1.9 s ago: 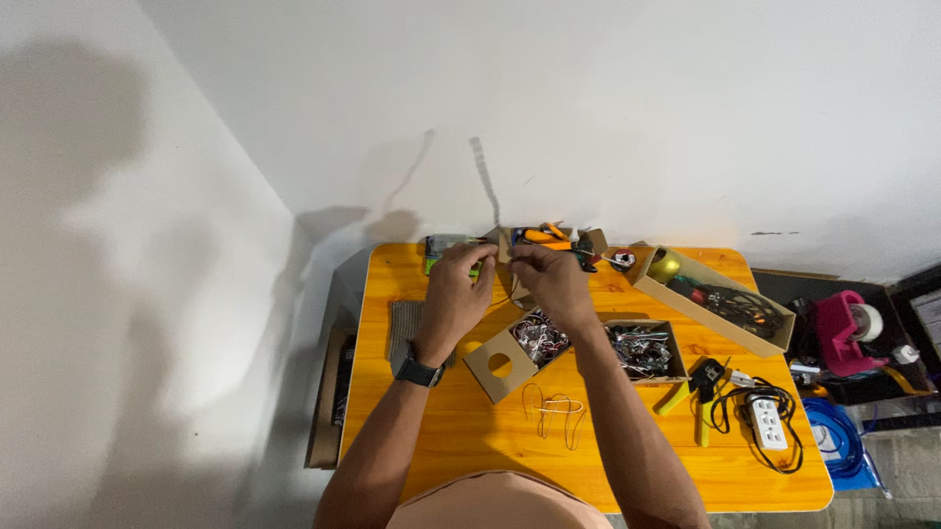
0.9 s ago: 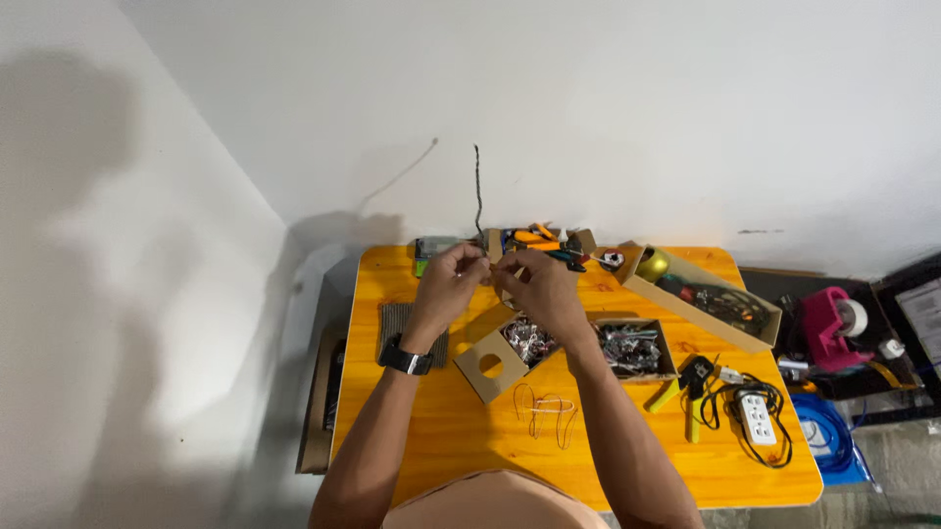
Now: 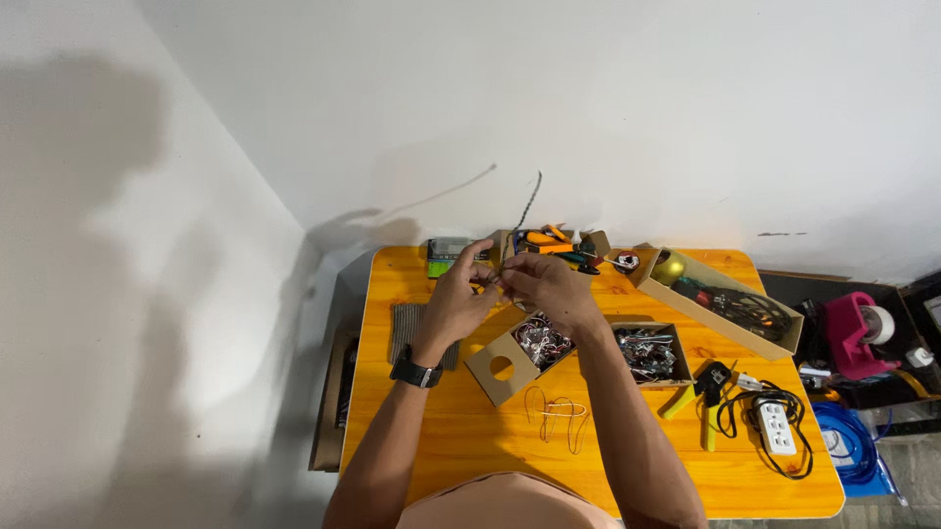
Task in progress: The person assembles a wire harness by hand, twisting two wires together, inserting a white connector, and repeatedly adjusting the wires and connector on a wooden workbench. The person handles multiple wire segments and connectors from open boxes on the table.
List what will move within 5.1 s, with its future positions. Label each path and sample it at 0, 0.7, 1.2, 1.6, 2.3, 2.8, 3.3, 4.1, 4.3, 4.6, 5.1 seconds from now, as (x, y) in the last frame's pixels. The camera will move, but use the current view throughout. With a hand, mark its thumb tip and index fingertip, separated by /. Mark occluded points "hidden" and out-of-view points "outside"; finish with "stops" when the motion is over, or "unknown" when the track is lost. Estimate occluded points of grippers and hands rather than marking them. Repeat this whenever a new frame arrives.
twisted pair of dark wires: (513, 232) (537, 222) (498, 232) (478, 227) (469, 233) (480, 227) (498, 241) (494, 238) (512, 235) (534, 255) (548, 224)
left hand: (498, 287)/(492, 239) (509, 294)/(505, 271) (495, 266)/(494, 260) (486, 266)/(493, 267) (488, 264)/(490, 265) (502, 254)/(501, 247) (515, 264)/(515, 255) (502, 265)/(497, 249) (514, 273)/(510, 255) (541, 275)/(526, 248) (533, 278)/(524, 266)
right hand: (510, 273)/(503, 274) (514, 256)/(509, 260) (506, 278)/(513, 256) (496, 282)/(501, 275) (504, 285)/(503, 274) (550, 272)/(545, 269) (548, 289)/(545, 258) (553, 311)/(554, 302) (552, 278)/(547, 278) (543, 265)/(527, 268) (537, 268)/(540, 271)

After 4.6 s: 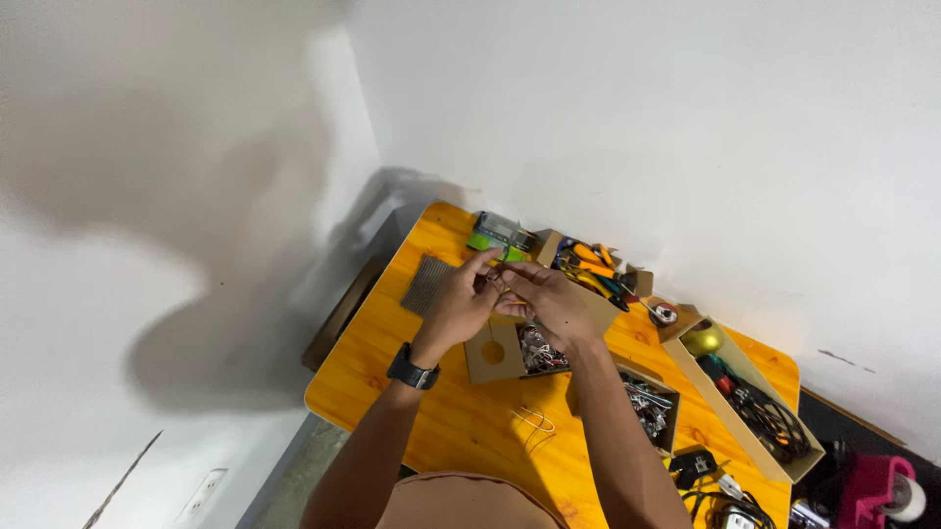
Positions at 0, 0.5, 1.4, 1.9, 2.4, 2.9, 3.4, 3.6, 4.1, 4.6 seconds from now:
twisted pair of dark wires: (504, 259) (530, 234) (491, 261) (480, 261) (433, 250) (367, 274) (337, 272) (335, 258) (341, 263) (377, 280)
left hand: (502, 281)/(501, 249) (493, 280)/(488, 265) (491, 275)/(494, 273) (475, 269)/(484, 273) (438, 261)/(442, 257) (369, 294)/(357, 261) (326, 301)/(307, 267) (327, 300)/(326, 293) (344, 299)/(340, 298) (378, 272)/(389, 286)
right hand: (507, 272)/(495, 269) (506, 273)/(507, 277) (500, 283)/(509, 271) (493, 283)/(493, 278) (451, 289)/(452, 292) (386, 283)/(378, 276) (345, 286)/(343, 285) (341, 276)/(336, 276) (352, 279)/(348, 275) (390, 297)/(386, 285)

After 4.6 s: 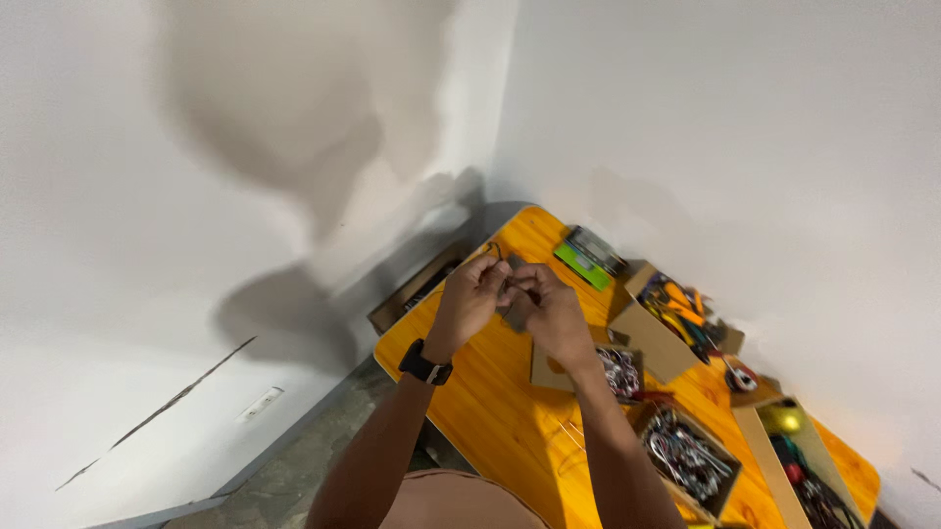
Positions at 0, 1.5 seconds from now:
twisted pair of dark wires: (504, 269) (613, 293)
left hand: (507, 262)/(510, 278) (589, 313)/(604, 255)
right hand: (514, 289)/(512, 276) (609, 305)/(600, 303)

